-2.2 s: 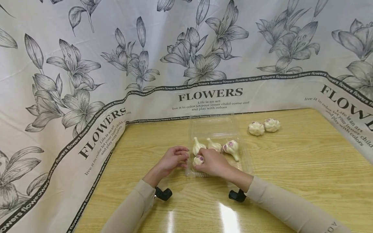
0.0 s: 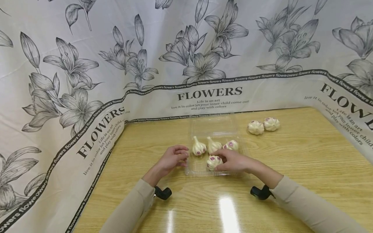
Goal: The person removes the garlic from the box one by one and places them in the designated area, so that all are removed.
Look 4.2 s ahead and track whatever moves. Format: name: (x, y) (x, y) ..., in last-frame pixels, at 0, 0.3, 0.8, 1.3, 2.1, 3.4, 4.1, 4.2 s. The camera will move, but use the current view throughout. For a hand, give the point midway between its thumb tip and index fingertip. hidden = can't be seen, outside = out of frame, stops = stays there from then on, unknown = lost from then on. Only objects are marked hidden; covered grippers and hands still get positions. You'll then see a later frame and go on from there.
white garlic bulb with purple marks: (214, 162) (213, 163) (220, 153) (243, 135) (268, 118) (286, 120) (291, 123) (291, 123)
right hand: (218, 161) (218, 161) (226, 151) (248, 134) (272, 116) (290, 118) (296, 118) (296, 118)

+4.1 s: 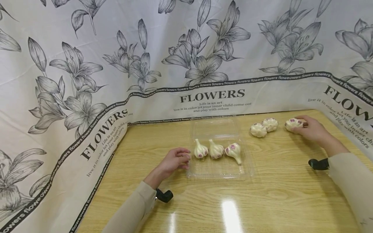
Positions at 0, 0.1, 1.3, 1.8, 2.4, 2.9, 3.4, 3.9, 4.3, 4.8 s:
white garlic bulb with purple marks: (233, 151) (233, 151) (233, 151) (233, 151) (233, 151) (233, 151) (233, 151) (228, 163) (227, 163) (225, 163)
right hand: (299, 120) (299, 120) (305, 119) (282, 121) (260, 130) (248, 139) (243, 147) (239, 156) (234, 157) (233, 162)

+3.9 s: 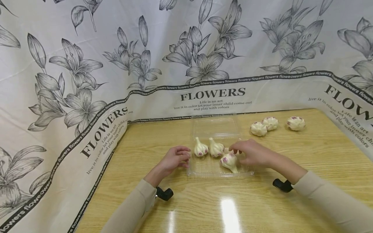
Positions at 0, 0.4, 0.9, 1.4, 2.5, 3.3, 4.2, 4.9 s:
white garlic bulb with purple marks: (228, 161) (227, 162) (225, 161) (222, 164) (223, 165) (242, 144) (272, 136) (275, 137)
right hand: (239, 155) (234, 156) (233, 161) (234, 166) (227, 165) (246, 145) (276, 137) (278, 136)

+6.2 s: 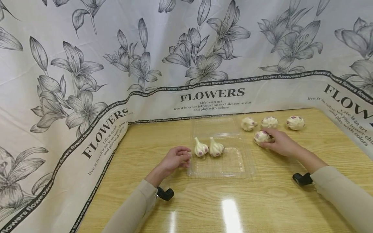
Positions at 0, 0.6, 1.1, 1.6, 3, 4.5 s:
right hand: (264, 135) (264, 139) (265, 139) (266, 137) (226, 150) (221, 151)

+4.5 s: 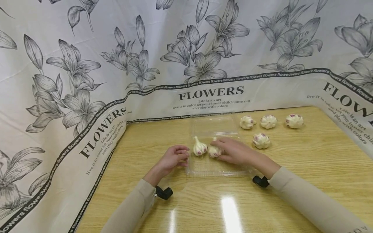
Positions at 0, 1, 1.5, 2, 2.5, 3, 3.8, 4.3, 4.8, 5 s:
white garlic bulb with purple marks: (214, 150) (214, 150) (213, 150) (213, 150) (220, 145) (235, 140) (261, 131) (275, 129) (283, 132) (285, 135)
right hand: (220, 150) (220, 152) (219, 153) (220, 154) (226, 147) (240, 142) (266, 132) (281, 129) (288, 131) (289, 135)

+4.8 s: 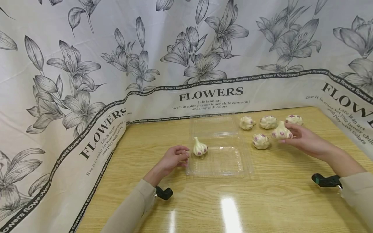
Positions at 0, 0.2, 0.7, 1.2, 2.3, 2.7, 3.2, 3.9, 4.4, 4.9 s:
white garlic bulb with purple marks: (282, 132) (284, 135) (285, 139) (284, 138) stops
right hand: (288, 132) (289, 135) (290, 139) (290, 138) (288, 133) (288, 128) (260, 131) (230, 142) (218, 145) (211, 146)

